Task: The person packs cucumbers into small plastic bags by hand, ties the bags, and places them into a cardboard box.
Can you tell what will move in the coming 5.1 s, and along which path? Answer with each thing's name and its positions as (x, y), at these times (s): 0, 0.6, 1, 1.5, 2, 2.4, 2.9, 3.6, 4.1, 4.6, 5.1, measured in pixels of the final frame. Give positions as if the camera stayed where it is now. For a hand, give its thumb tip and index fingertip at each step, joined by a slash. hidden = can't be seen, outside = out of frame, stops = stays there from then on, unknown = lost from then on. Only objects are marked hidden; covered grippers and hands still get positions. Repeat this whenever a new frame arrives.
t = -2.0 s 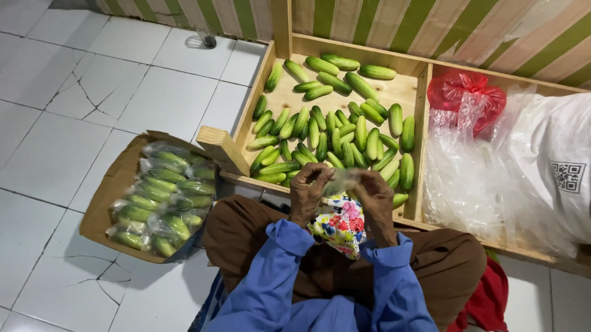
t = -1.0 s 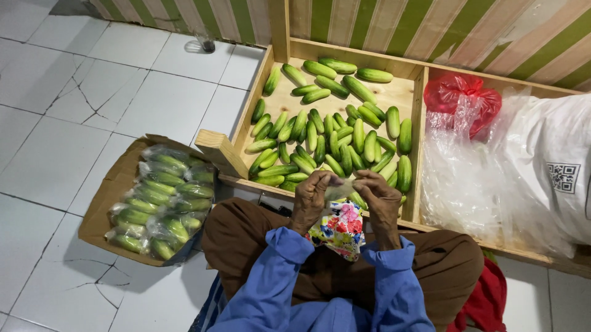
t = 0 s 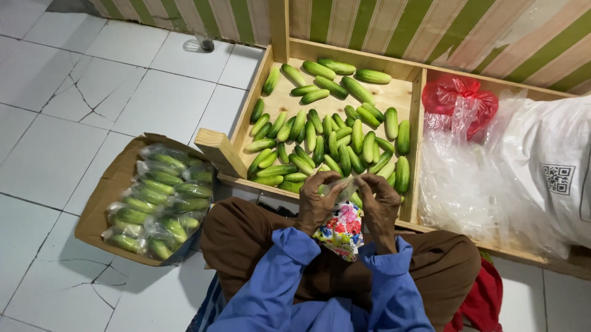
cucumber in small clear bag: (344, 190) (341, 197) (346, 195) (349, 195) (340, 206) (338, 205) (335, 212) (338, 207) (339, 185) (331, 206) (327, 201)
left hand: (347, 182)/(341, 179) (350, 182)/(345, 176) (347, 183)/(351, 182) (354, 183)/(358, 179) (357, 186)/(353, 169) (350, 187)/(350, 182) (347, 189)/(349, 188) (351, 186)/(353, 186) (328, 172)/(340, 182) (330, 194)/(333, 195) (331, 191)/(333, 189)
right hand: (356, 176)/(359, 175) (351, 187)/(354, 178) (356, 182)/(361, 179) (359, 186)/(364, 179) (355, 198)/(358, 185) (351, 193)/(354, 183) (360, 183)/(358, 176) (354, 188)/(355, 180) (347, 172)/(349, 165) (336, 212)/(336, 207) (329, 204)/(328, 203)

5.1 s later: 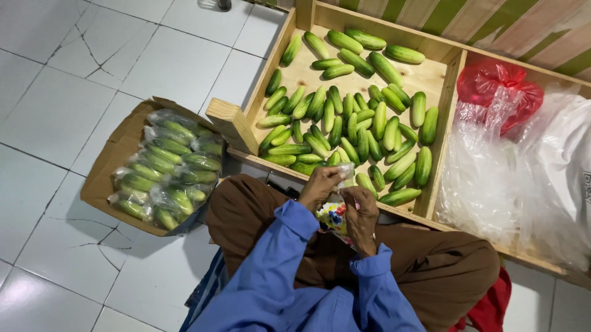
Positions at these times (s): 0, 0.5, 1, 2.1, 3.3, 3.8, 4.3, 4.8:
cucumber in small clear bag: (341, 187) (336, 196) (334, 181) (333, 163) (326, 168) (320, 170) (318, 170) (315, 175)
left hand: (346, 177)/(348, 175) (335, 174)/(342, 172) (332, 171)/(333, 162) (336, 146)/(338, 140) (321, 154)/(323, 153) (316, 152)/(319, 156) (317, 153)/(320, 161) (318, 156)/(321, 163)
right hand: (343, 191)/(342, 190) (340, 179)/(339, 178) (340, 171)/(344, 166) (338, 150)/(336, 144) (332, 162)/(338, 144) (329, 154)/(330, 148) (326, 160)/(325, 150) (320, 162)/(321, 159)

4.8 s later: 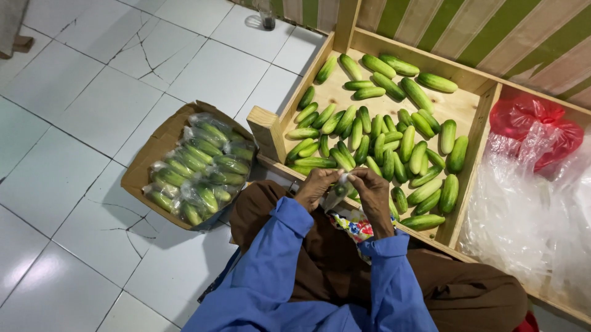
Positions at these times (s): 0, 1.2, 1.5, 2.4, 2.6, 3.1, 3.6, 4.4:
cucumber in small clear bag: (340, 190) (339, 185) (335, 188) (278, 187) (247, 184) (207, 164) (198, 155) (203, 155)
left hand: (344, 172)/(347, 179) (337, 166)/(341, 168) (336, 172)/(339, 168) (275, 172)/(272, 169) (241, 167)/(241, 166) (186, 157)/(187, 156) (177, 144)/(171, 152) (175, 149)/(180, 152)
right hand: (346, 177)/(348, 175) (345, 174)/(345, 170) (335, 178)/(341, 168) (284, 179)/(283, 159) (238, 200)/(241, 163) (219, 174)/(228, 158) (212, 179)/(206, 163) (207, 188)/(212, 176)

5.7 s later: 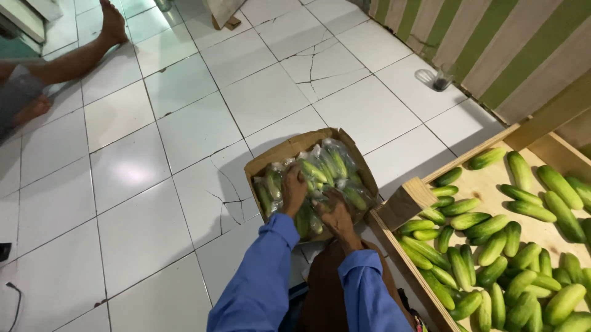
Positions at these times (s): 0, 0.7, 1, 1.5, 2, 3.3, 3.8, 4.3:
green cucumber: hidden hidden (436, 292) (436, 292) (443, 288) (451, 303) outside outside
left hand: (301, 175)/(304, 169) (368, 237)/(375, 231) (414, 267)/(423, 265) (423, 281)/(429, 275) (436, 298)/(455, 282) (451, 297)/(455, 282) outside outside
right hand: (315, 204)/(324, 194) (378, 236)/(373, 228) (415, 275)/(417, 263) (434, 293)/(440, 288) (460, 295)/(455, 300) outside outside outside

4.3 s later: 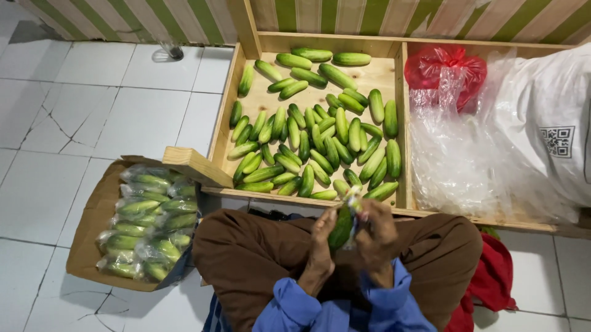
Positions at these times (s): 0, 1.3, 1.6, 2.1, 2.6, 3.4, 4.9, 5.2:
floral cloth: (352, 214) (360, 223) (352, 253) (342, 249) (350, 209) (340, 218) (344, 227) (344, 227)
green cucumber: (341, 228) (347, 214) (337, 215) (324, 211) (319, 210) (321, 209) (431, 168) (432, 171)
left hand: (335, 212)/(343, 208) (342, 211)/(345, 201) (334, 210)/(337, 200) (313, 200)/(332, 210) (309, 199)/(327, 202) (311, 195)/(319, 197) (441, 154)/(435, 163) (443, 157)/(438, 167)
right hand: (356, 219)/(357, 207) (358, 214)/(352, 205) (350, 222)/(340, 232) (343, 233)/(344, 241) (349, 217)/(356, 210) (334, 228)/(339, 223) (472, 167)/(486, 160) (483, 160)/(485, 159)

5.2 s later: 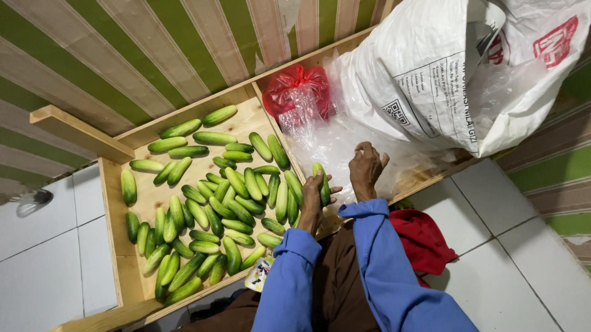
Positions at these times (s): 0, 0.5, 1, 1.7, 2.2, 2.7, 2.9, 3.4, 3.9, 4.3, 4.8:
green cucumber: (321, 184) (313, 182) (260, 233) (226, 283) (249, 273) (244, 262) (249, 259) (246, 265) (269, 277) (273, 264) (258, 258)
small clear plastic bag: (362, 148) (338, 151) (275, 207) (218, 248) (216, 247) (226, 261) (225, 262) (219, 270) (228, 254) (236, 257) (238, 255)
left hand: (320, 169)/(324, 177) (306, 171)/(320, 173) (248, 224)/(263, 215) (214, 278)/(217, 270) (214, 281)/(199, 275) (226, 275)/(222, 273) (235, 280)/(216, 268) (228, 289)/(229, 285) (246, 264)/(244, 257) (268, 269)/(270, 260) (258, 276)/(257, 274)
right hand: (356, 150)/(356, 148) (335, 151)/(333, 152) (279, 220)/(276, 222) (235, 299)/(233, 282) (242, 289)/(245, 273) (230, 285)/(242, 275) (236, 277)/(247, 269) (242, 285)/(247, 273) (273, 288)/(278, 271) (275, 273)/(279, 245) (278, 264)/(292, 263)

